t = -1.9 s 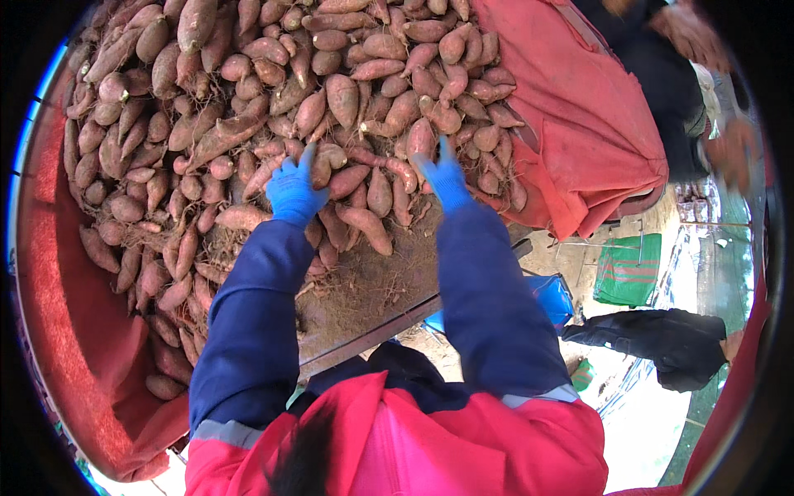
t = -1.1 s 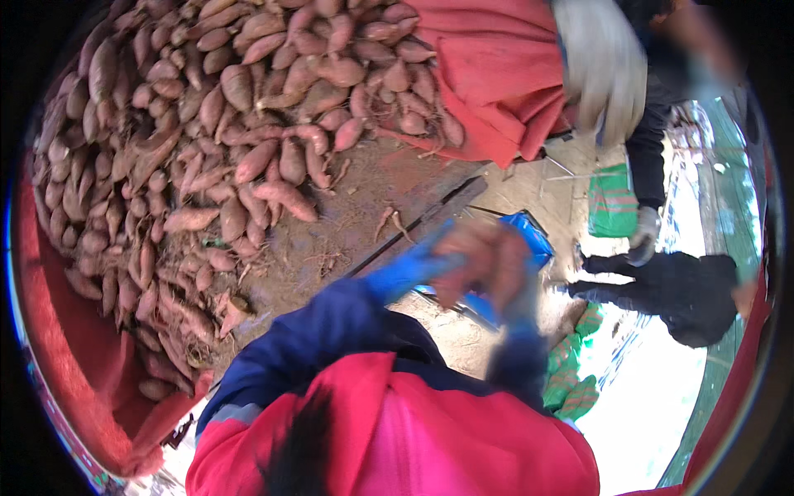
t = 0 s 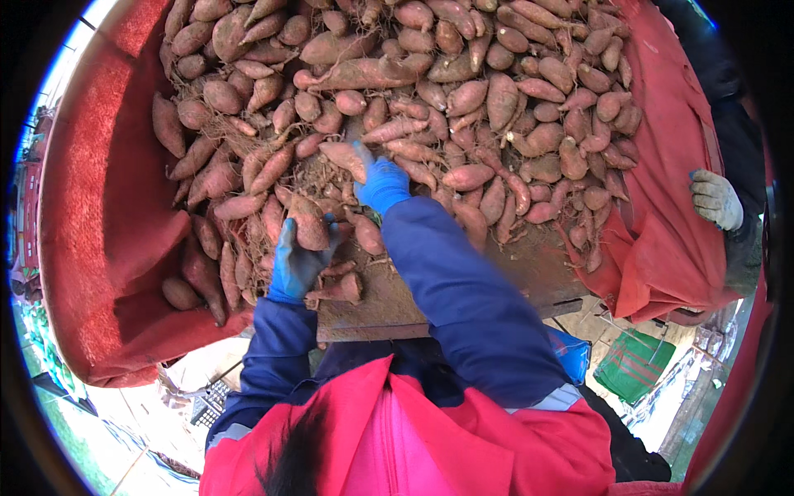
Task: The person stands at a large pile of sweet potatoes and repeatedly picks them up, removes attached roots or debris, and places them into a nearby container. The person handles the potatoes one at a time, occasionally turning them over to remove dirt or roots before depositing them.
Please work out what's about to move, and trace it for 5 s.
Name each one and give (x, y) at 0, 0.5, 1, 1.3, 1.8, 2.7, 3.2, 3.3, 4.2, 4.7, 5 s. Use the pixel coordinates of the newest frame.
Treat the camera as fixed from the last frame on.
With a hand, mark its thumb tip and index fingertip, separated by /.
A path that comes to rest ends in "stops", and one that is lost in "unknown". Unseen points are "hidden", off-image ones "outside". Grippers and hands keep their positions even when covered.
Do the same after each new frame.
round sweet potato with a tail: (308, 223) (308, 219) (321, 224) (357, 220) (549, 365) hidden hidden hidden hidden hidden hidden
long tapered sweet potato: (345, 159) (344, 221) (355, 231) (392, 232) (568, 373) hidden hidden hidden hidden hidden hidden
oval reddish sweet potato: (501, 100) (501, 100) (499, 89) (475, 160) (563, 386) hidden hidden hidden hidden hidden hidden
smooth pink sweet potato: (468, 177) (468, 177) (468, 177) (468, 177) (468, 177) (453, 190) (373, 226) (366, 237) (354, 261) stops
slender pink sweet potato: (441, 212) (441, 212) (441, 212) (441, 212) (441, 212) (441, 212) (443, 188) (454, 190) (403, 249) (396, 248) (392, 243)
left hand: (285, 221)/(314, 208) (280, 222)/(317, 194) (294, 223)/(333, 200) (332, 210)/(375, 195) (565, 374)/(566, 357) (390, 238)/(410, 227) (370, 227)/(396, 219) (359, 233)/(391, 219) (323, 257)/(369, 233) (318, 246)/(372, 222) (319, 261)/(376, 230)
right hand: (354, 181)/(362, 144) (456, 120)/(456, 96) (483, 102)/(502, 81) (476, 152)/(484, 127) (579, 374)/(572, 357) (461, 180)/(458, 172) (432, 183)/(443, 162) (454, 176)/(444, 161) (403, 175)/(385, 186) (406, 174)/(386, 176) (399, 175)/(385, 177)

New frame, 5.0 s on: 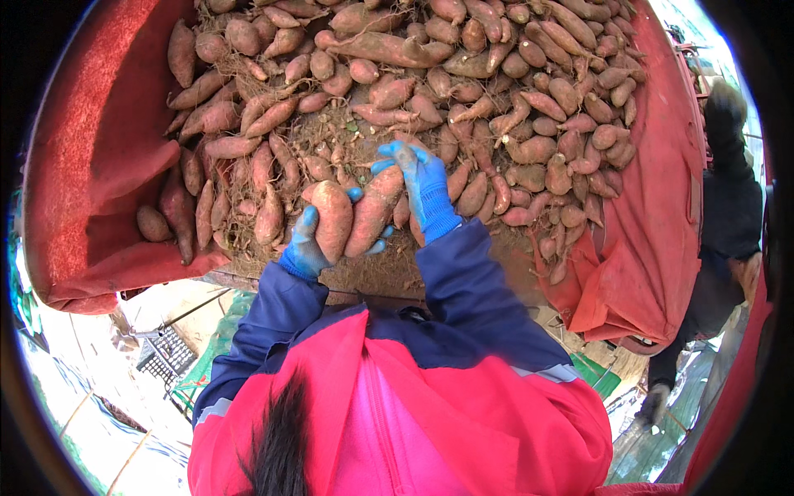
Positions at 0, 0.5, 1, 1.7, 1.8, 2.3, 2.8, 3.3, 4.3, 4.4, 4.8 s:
smooth pink sweet potato: (331, 219) (325, 225) (264, 169) (263, 171) (263, 171) (263, 171) hidden hidden hidden hidden hidden
slender pink sweet potato: (375, 208) (364, 194) (285, 153) (284, 154) (284, 154) (284, 154) hidden hidden hidden hidden hidden
large orange-brown sweet potato: hidden hidden hidden hidden hidden hidden (374, 179) (311, 240) (312, 190) (324, 190) (478, 313)
large scuffed pink sweet potato: hidden outside outside outside outside outside outside outside (356, 174) (369, 183) (516, 332)
left hand: (302, 210)/(361, 194) (312, 247)/(346, 203) (328, 191)/(308, 166) (331, 188)/(313, 164) (332, 189)/(312, 163) (332, 181)/(312, 159) (326, 187)/(335, 169) (284, 221)/(313, 208) (280, 168)/(318, 160) (294, 170)/(331, 164) (481, 286)/(495, 290)
right hand: (396, 147)/(381, 147) (365, 158)/(345, 158) (362, 51)/(382, 34) (353, 29)/(352, 16) (352, 28)/(354, 24) (361, 126)/(348, 100) (410, 155)/(392, 151) (354, 123)/(344, 94) (383, 160)/(362, 160) (401, 179)/(370, 176) (504, 334)/(490, 313)

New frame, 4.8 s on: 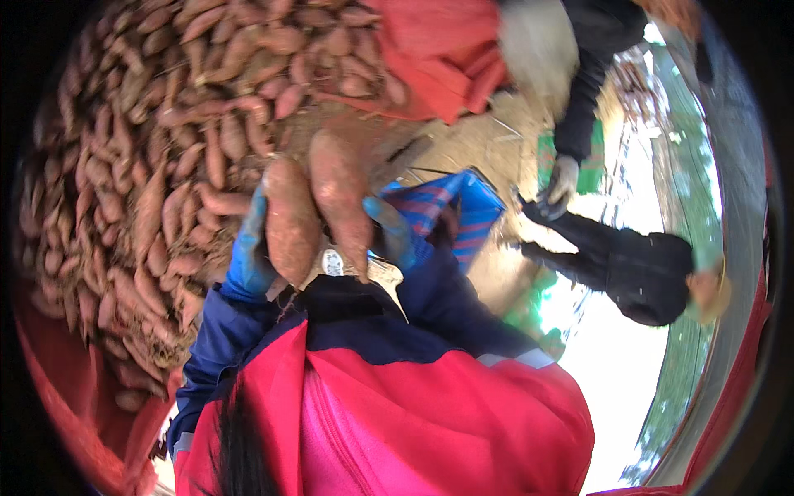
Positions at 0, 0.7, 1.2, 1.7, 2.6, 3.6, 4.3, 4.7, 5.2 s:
large scuffed pink sweet potato: (340, 196) (404, 187) (348, 177) (315, 211) (453, 242) hidden hidden hidden hidden
small oblong sweet potato: hidden hidden hidden hidden (151, 274) (151, 274) (170, 331) (164, 342) (163, 374)
left hand: (254, 204)/(290, 184) (393, 154)/(427, 160) (296, 131)/(336, 112) (240, 167)/(284, 151) (244, 268)/(234, 248) (180, 291)/(156, 282) (169, 354)/(162, 319) (170, 371)/(152, 352) (175, 384)/(153, 369)
right hand: (370, 200)/(342, 197) (448, 240)/(445, 221) (384, 232)/(389, 216) (335, 240)/(328, 249) (473, 227)/(461, 238) (253, 291)/(235, 288) (205, 182)/(192, 164) (160, 320)/(150, 309) (171, 380)/(142, 372)

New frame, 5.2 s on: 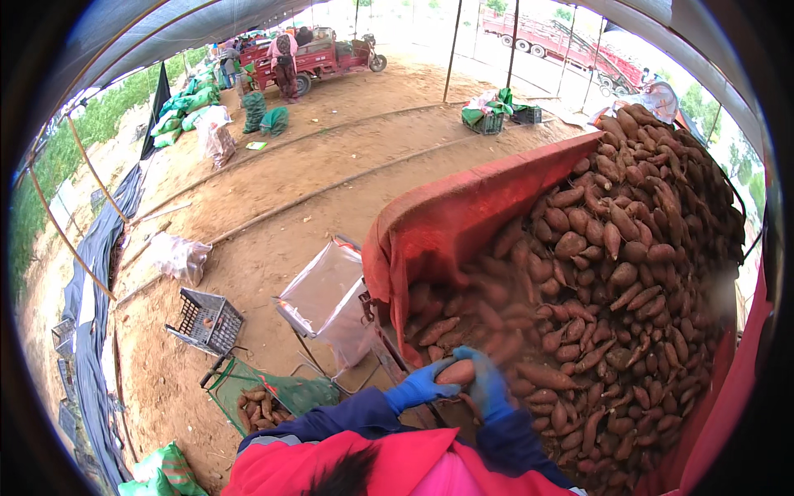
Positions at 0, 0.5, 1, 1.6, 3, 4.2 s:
small oblong sweet potato: (455, 372) (438, 391) hidden hidden hidden hidden
long pointed sweet potato: (548, 376) (533, 373) (566, 361) (501, 362) (507, 341) (511, 389)
left hand: (459, 391)/(457, 360) (443, 402)/(442, 400) (470, 369)/(472, 367) (481, 353)/(503, 358) (483, 333)/(495, 328) (506, 410)/(503, 388)
right hand: (456, 384)/(465, 353) (532, 379)/(546, 360) (566, 358)/(552, 354) (523, 388)/(519, 380) (511, 396)/(494, 400) (533, 371)/(511, 374)

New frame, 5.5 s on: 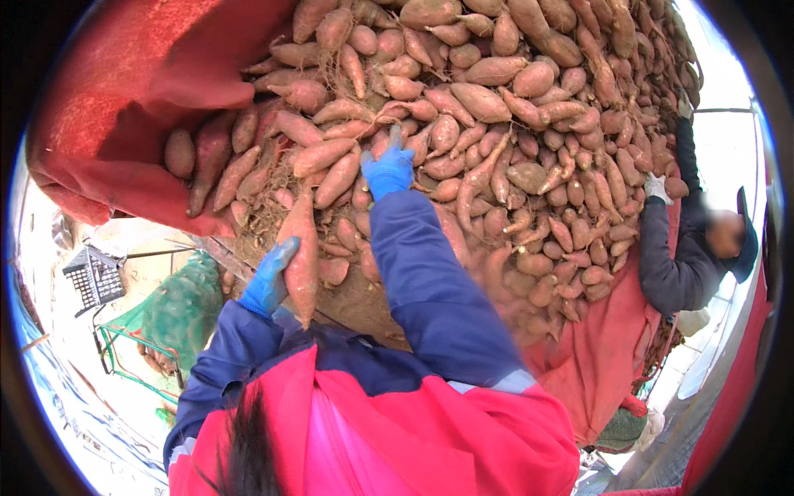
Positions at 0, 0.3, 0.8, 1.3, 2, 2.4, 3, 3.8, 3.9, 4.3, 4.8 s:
long pointed sweet potato: (299, 254) (286, 250) (158, 320) (94, 232) hidden hidden hidden hidden hidden hidden hidden
plump pointed sweet potato: (382, 144) (389, 180) (332, 243) (260, 263) (253, 249) (252, 253) (244, 244) (312, 279) (316, 268) (282, 234) (283, 227)
left hand: (286, 241)/(304, 234) (262, 232)/(295, 226) (146, 311)/(159, 283) (168, 275)/(182, 251) (252, 271)/(251, 220) (224, 231)/(255, 223) (273, 267)/(243, 228) (331, 305)/(316, 244) (326, 301)/(307, 243) (259, 238)/(302, 219) (246, 215)/(306, 219)
right hand: (365, 156)/(396, 134) (412, 171)/(385, 156) (350, 219)/(325, 203) (254, 275)/(258, 205) (277, 288)/(274, 256) (284, 289)/(285, 280) (338, 247)/(339, 223) (330, 243)/(326, 229) (338, 234)/(333, 226) (382, 212)/(361, 193) (405, 240)/(398, 224)

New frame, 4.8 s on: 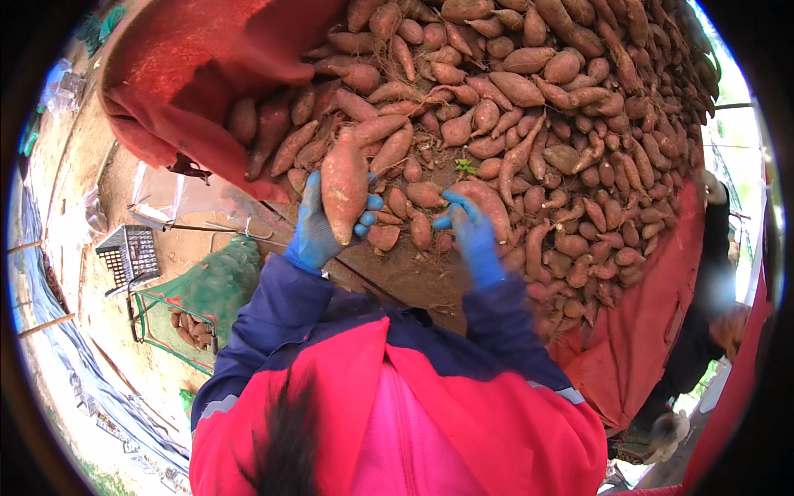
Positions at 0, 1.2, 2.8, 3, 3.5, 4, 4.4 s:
plump pointed sweet potato: (344, 184) (338, 195) (299, 194) (294, 192) (220, 217) (241, 222) (231, 233)
elongated reddish sweet potato: (392, 149) (450, 171) (341, 194) (333, 189) (245, 211) (264, 218) (253, 220)
thick oval sweet potato: hidden hidden (508, 103) (504, 99) (459, 160) (411, 163) (411, 163)
left hand: (309, 172)/(365, 178) (317, 201)/(354, 191) (273, 183)/(304, 159) (261, 190)/(309, 163) (198, 224)/(238, 185) (209, 230)/(245, 201) (208, 245)/(241, 219)
right hand: (454, 205)/(447, 193) (484, 137)/(445, 135) (499, 97)/(511, 83) (499, 112)/(508, 85) (458, 159)/(474, 137) (292, 206)/(303, 178) (262, 243)/(270, 211)

